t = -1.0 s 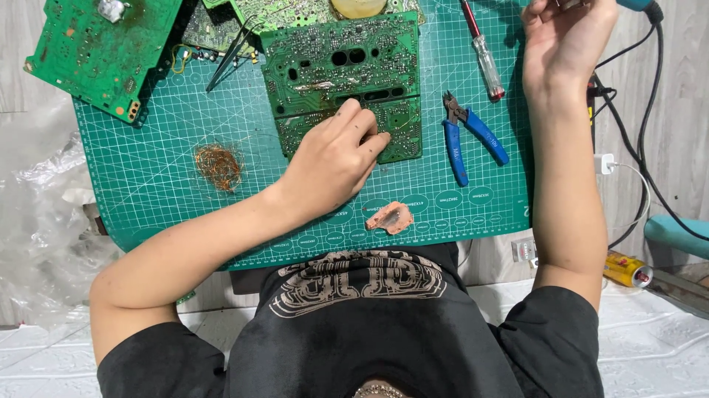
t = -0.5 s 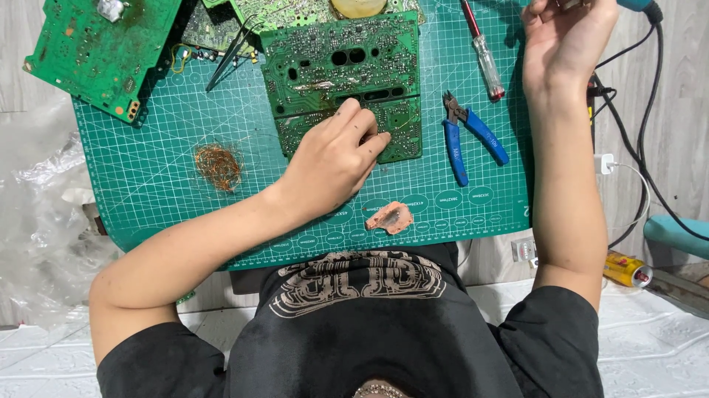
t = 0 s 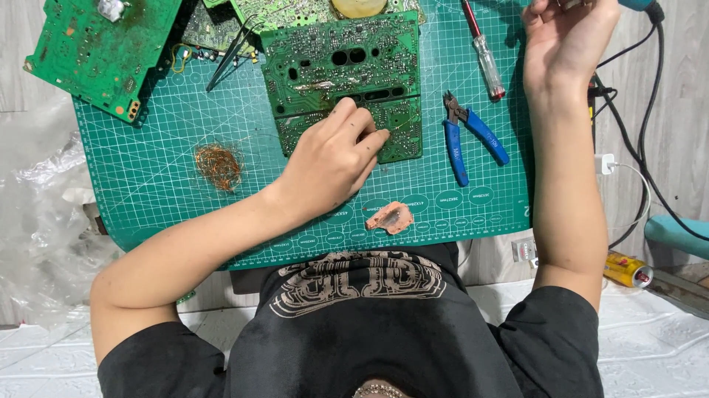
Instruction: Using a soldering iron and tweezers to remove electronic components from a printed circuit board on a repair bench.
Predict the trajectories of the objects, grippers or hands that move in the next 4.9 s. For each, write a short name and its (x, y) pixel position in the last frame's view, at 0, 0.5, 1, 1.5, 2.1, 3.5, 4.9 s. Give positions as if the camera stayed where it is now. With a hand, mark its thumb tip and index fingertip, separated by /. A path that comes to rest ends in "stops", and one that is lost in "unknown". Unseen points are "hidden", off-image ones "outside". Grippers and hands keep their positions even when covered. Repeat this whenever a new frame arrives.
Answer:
teal soldering iron: (634, 4) (630, 4) (617, 6) (592, 4) hidden (546, 11) (546, 11)
blue-handled flush cutters: (465, 130) (465, 130) (465, 130) (465, 130) (465, 130) (444, 157) (430, 146)
right hand: outside/(572, 0) outside outside outside outside (454, 159)/(449, 184) (434, 146)/(434, 164)

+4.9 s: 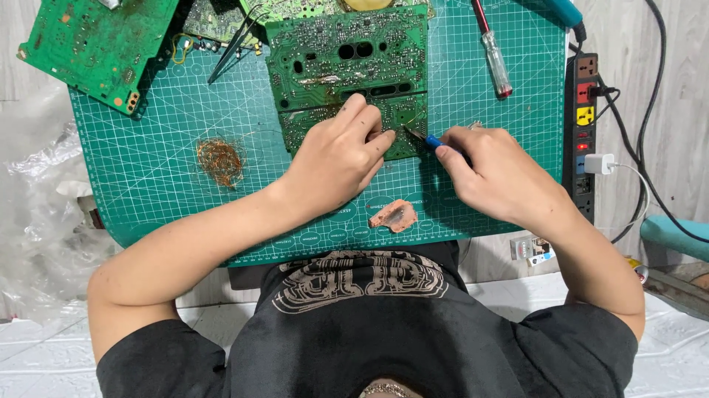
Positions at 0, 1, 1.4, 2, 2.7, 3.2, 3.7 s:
blue-handled flush cutters: (438, 145) (436, 145) (437, 146) (437, 145) (438, 146) (438, 146) (468, 152)
left hand: (380, 141)/(385, 137) (380, 141)/(385, 137) (381, 140)/(385, 137) (380, 140)/(385, 136) (381, 139)/(386, 136) (380, 139)/(386, 134) (338, 119)/(334, 122)
right hand: (442, 145)/(440, 163) (442, 148)/(440, 161) (442, 149)/(440, 161) (442, 150)/(439, 159) (441, 149)/(438, 157) (440, 153)/(440, 160) (464, 158)/(463, 152)

